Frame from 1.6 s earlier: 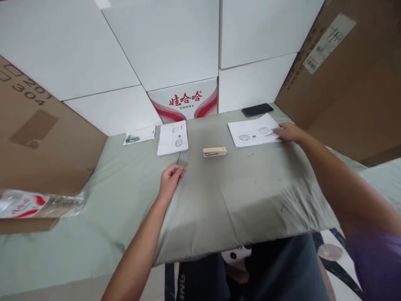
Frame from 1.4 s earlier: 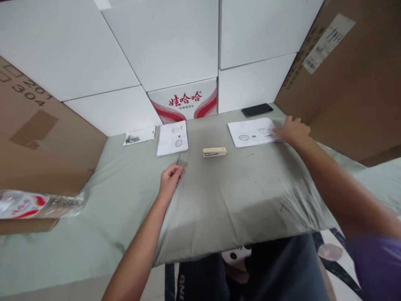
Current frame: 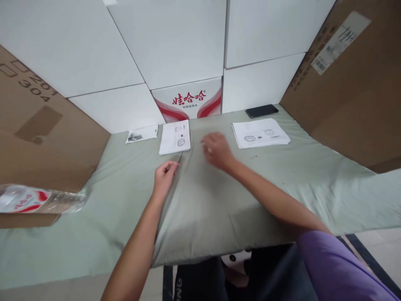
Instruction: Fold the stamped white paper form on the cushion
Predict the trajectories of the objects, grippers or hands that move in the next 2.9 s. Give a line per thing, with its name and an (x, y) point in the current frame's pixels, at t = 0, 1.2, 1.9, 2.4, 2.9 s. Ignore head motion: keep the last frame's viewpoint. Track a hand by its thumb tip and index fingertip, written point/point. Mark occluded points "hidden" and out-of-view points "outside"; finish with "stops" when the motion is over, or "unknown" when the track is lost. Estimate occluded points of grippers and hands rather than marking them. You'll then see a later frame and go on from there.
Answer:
left hand: (177, 163)/(179, 166) (176, 146)/(176, 145) (177, 144)/(177, 144) (182, 151)/(184, 148) (180, 147)/(181, 148)
right hand: (204, 149)/(202, 147) (176, 205)/(178, 200) stops

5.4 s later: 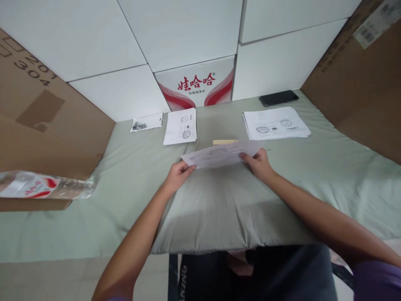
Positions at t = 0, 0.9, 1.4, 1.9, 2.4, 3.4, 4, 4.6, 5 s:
stamped white paper form: (222, 155) (220, 154) (208, 169) (215, 183) (217, 159) (227, 164) (228, 162) (227, 172) (227, 177)
right hand: (239, 154)/(236, 153) (239, 155)/(233, 152) (229, 172)/(218, 167) (226, 169)/(220, 165) (244, 154)/(240, 156) (247, 166)/(244, 165) (246, 163)/(242, 164) (247, 157)/(242, 155) (245, 172)/(242, 176)

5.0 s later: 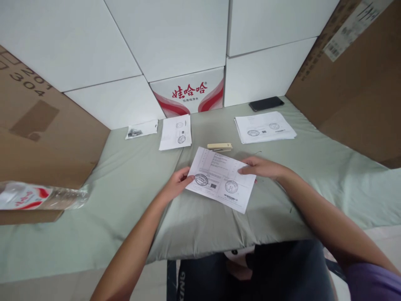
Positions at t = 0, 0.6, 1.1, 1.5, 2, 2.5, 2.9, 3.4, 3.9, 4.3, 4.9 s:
stamped white paper form: (221, 179) (211, 170) (203, 185) (203, 186) (198, 151) (212, 159) (225, 166) (225, 170) (227, 167) (222, 165) (223, 172)
left hand: (196, 175)/(198, 175) (186, 165)/(189, 167) (187, 171)/(185, 177) (188, 172)/(184, 177) (179, 162)/(179, 162) (191, 175)/(189, 169) (201, 173)/(203, 164) (200, 172)/(207, 169) (203, 176)/(208, 171) (199, 170)/(203, 167) (198, 170)/(202, 168)
right hand: (238, 173)/(236, 177) (229, 170)/(225, 172) (226, 178)/(221, 175) (227, 172)/(224, 167) (230, 167)/(224, 168) (238, 156)/(231, 153) (243, 164)/(237, 161) (245, 169)/(242, 171) (244, 168)/(241, 167) (244, 165)/(239, 160) (246, 159)/(240, 155)

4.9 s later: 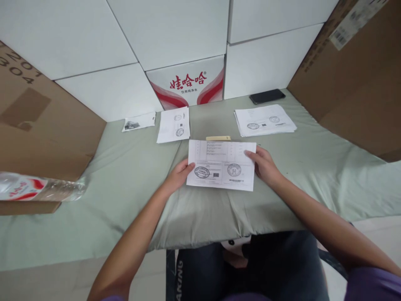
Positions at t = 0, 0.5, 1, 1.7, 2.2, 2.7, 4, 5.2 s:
stamped white paper form: (221, 165) (217, 172) (216, 175) (220, 168) (218, 172) stops
left hand: (197, 163)/(201, 161) (196, 163)/(196, 169) (191, 163)/(191, 170) (190, 165)/(190, 168) (194, 167)/(195, 168) stops
right hand: (245, 152)/(239, 148) (236, 156)/(234, 158) (238, 163)/(239, 166) (243, 160)/(242, 162) (244, 166)/(244, 168) (240, 141)/(241, 135) (207, 130)/(208, 127) (210, 131)/(205, 129)

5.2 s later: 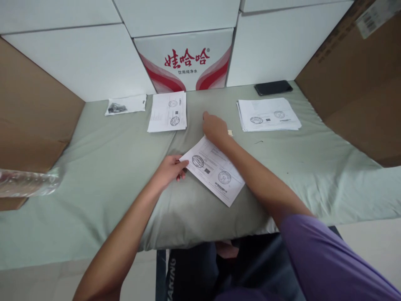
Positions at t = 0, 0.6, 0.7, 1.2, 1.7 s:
stamped white paper form: (214, 171) (195, 162) (190, 160) (197, 161) (207, 142)
left hand: (189, 162)/(191, 164) (170, 156)/(168, 158) (165, 154)/(164, 156) (168, 153)/(166, 156) (176, 151)/(174, 150)
right hand: (209, 121)/(204, 119) (198, 115)/(199, 123) (193, 116)/(197, 125) (183, 122)/(196, 128) (240, 149)/(233, 149)

